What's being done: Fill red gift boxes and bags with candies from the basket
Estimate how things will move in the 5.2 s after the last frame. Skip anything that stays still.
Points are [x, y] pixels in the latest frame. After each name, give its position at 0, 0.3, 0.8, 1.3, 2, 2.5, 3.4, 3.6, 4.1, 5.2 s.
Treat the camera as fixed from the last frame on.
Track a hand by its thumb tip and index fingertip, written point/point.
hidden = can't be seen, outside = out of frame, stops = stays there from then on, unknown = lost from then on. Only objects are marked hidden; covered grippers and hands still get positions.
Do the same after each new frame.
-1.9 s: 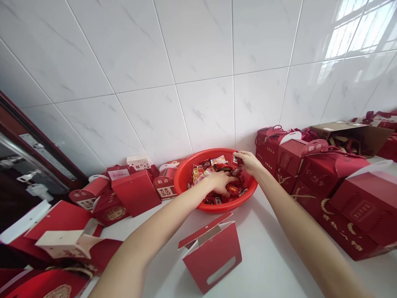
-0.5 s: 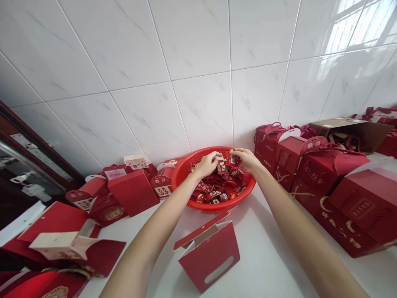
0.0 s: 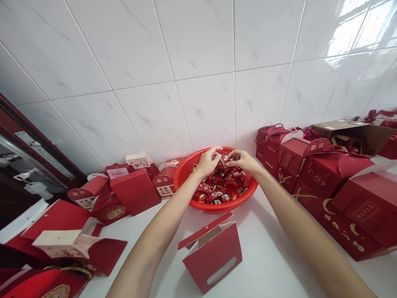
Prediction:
red gift bag with oval window: [213, 255] [213, 255] [214, 244] [214, 244] [214, 230] [213, 231] [212, 236] [213, 236] [212, 233] [210, 238]
handful of wrapped candies: [227, 159] [228, 160] [231, 176] [216, 203] [212, 190] [210, 204] [206, 212] hidden hidden hidden
left hand: [220, 155]/[223, 150] [208, 161]/[209, 159] [188, 211]/[197, 220] [201, 225]/[201, 208] [205, 219]/[207, 199] [204, 219]/[205, 202] [204, 222]/[205, 204] [204, 221]/[205, 197] [201, 212]/[203, 203] [198, 218]/[205, 211]
right hand: [225, 165]/[229, 158] [225, 164]/[229, 156] [217, 184]/[220, 173] [223, 208]/[208, 209] [195, 195]/[196, 190] [191, 217]/[182, 207] [202, 205]/[199, 207] [204, 200]/[203, 204] [222, 217]/[220, 201] [219, 206]/[236, 212]

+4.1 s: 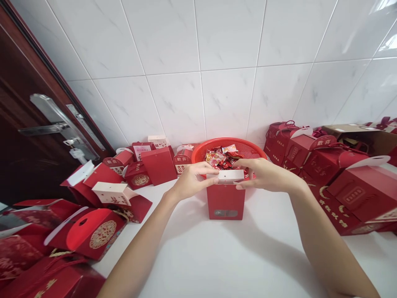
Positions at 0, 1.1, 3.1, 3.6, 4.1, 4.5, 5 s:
red gift bag with oval window: [226, 197] [225, 199] hidden hidden hidden [391, 232] [391, 232]
gift box with cartoon couple: [122, 199] [122, 199] [122, 199] [122, 199] [176, 205] [223, 210] [234, 225]
left hand: [220, 179]/[220, 175] [216, 184]/[221, 180] [225, 190]/[227, 176] [145, 180]/[125, 190] unknown
right hand: [236, 185]/[233, 174] [232, 179]/[246, 183] unknown

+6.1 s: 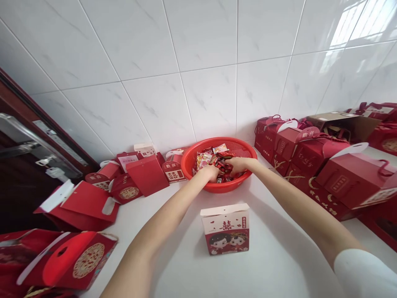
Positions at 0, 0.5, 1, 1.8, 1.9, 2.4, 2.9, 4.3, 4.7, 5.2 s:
handful of wrapped candies: [224, 169] [224, 168] [220, 160] [222, 154] [222, 154] [224, 151] [226, 151] [228, 151] [224, 157] [226, 158]
left hand: [212, 185]/[221, 179] [216, 182]/[220, 179] [218, 166]/[223, 162] [221, 158]/[221, 155] [221, 157]/[220, 153] [220, 153]/[219, 152] [220, 149]/[220, 148] [214, 166]/[211, 153] [205, 158]/[211, 156] [215, 172]/[211, 160]
right hand: [229, 176]/[223, 168] [231, 176]/[221, 165] [224, 165]/[221, 167] [223, 162]/[225, 160] [223, 161]/[224, 159] [225, 159]/[225, 153] [224, 160]/[225, 151] [230, 144]/[230, 143] [228, 159]/[225, 149] [225, 158]/[221, 152]

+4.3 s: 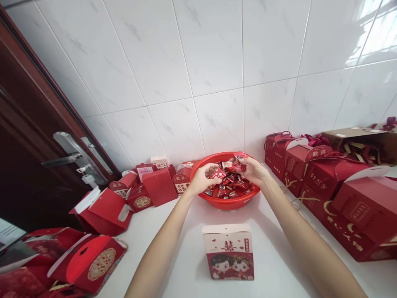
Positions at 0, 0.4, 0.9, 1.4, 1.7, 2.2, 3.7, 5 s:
gift box with cartoon couple: [229, 252] [229, 252] [229, 252] [229, 252] [231, 252] [226, 218] stops
handful of wrapped candies: [234, 166] [228, 174] [229, 176] [248, 169] [260, 171] [245, 180] [230, 183] hidden
left hand: [221, 181]/[219, 168] [210, 174]/[216, 172] [218, 189]/[216, 176] [217, 216]/[218, 198] [217, 239]/[216, 240] [219, 201]/[222, 197] [222, 216]/[224, 192] [215, 205]/[223, 190]
right hand: [236, 161]/[237, 159] [230, 177]/[229, 167] [226, 177]/[225, 170] [235, 178]/[238, 167] [247, 181]/[250, 169] [233, 189]/[234, 174] [223, 183]/[227, 182] [236, 201]/[232, 196]

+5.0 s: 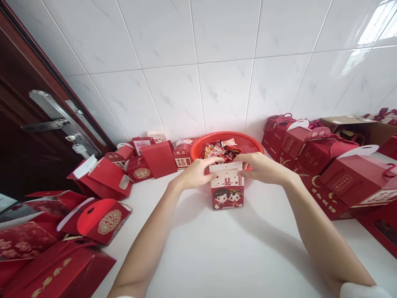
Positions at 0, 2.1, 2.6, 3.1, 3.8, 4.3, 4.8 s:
gift box with cartoon couple: [227, 187] hidden hidden [387, 239] stops
bright red box with gold emblem and twine: [99, 219] [99, 219] [105, 221] [190, 202] [231, 203] [225, 201] [221, 205]
dark red box with gold emblem and red cord: [64, 271] [64, 271] [64, 271] [127, 246] [148, 214] [142, 219] [142, 197]
left hand: [217, 175]/[225, 163] [224, 179]/[227, 176] [82, 225]/[61, 226] [184, 188]/[180, 195] [227, 202]/[227, 207] [158, 203]/[165, 187] unknown

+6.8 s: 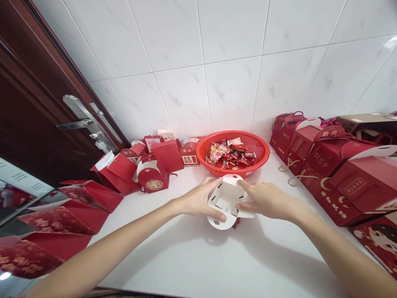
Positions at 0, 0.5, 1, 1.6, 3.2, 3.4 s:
handful of wrapped candies: hidden hidden [236, 144] [235, 142] [248, 140] [248, 140]
left hand: [227, 222]/[230, 181] [227, 179]/[228, 172] [236, 180]/[237, 160] [241, 149]/[240, 149] unknown
right hand: [239, 205]/[241, 194] [250, 169]/[251, 170] [239, 146]/[238, 148] [239, 142]/[239, 144] [246, 135]/[249, 137] [246, 135]/[249, 137]

